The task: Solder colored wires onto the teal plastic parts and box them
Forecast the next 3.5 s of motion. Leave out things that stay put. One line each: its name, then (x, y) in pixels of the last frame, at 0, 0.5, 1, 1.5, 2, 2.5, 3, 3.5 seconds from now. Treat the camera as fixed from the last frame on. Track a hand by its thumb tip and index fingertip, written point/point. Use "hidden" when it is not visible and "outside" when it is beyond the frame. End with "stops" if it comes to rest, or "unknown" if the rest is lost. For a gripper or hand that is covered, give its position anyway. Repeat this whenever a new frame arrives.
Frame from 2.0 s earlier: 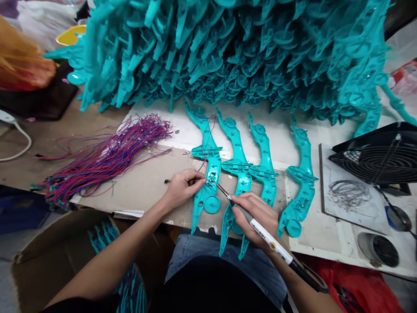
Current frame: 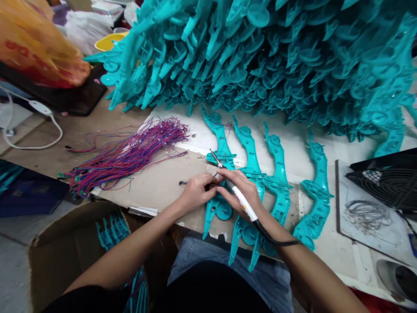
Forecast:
white soldering iron: (242, 199) (246, 192) (285, 229) (278, 229) (288, 230) (285, 198) (300, 203) (298, 204)
teal plastic bow-shaped part: (280, 183) (280, 183) (280, 183) (280, 183) (280, 183) (282, 190) (301, 193) (302, 193)
left hand: (217, 186)/(218, 187) (221, 179)/(221, 181) (222, 179)/(222, 181) (223, 179)/(223, 182) (223, 179)/(223, 182) (226, 184)/(224, 170) (230, 215)/(217, 183) (212, 219)/(209, 192)
right hand: (219, 186)/(216, 171) (230, 176)/(227, 164) (255, 199)/(249, 196) (249, 201)/(244, 198) (259, 201)/(254, 195) (270, 183)/(270, 170) (289, 189)/(286, 177) (289, 190)/(285, 176)

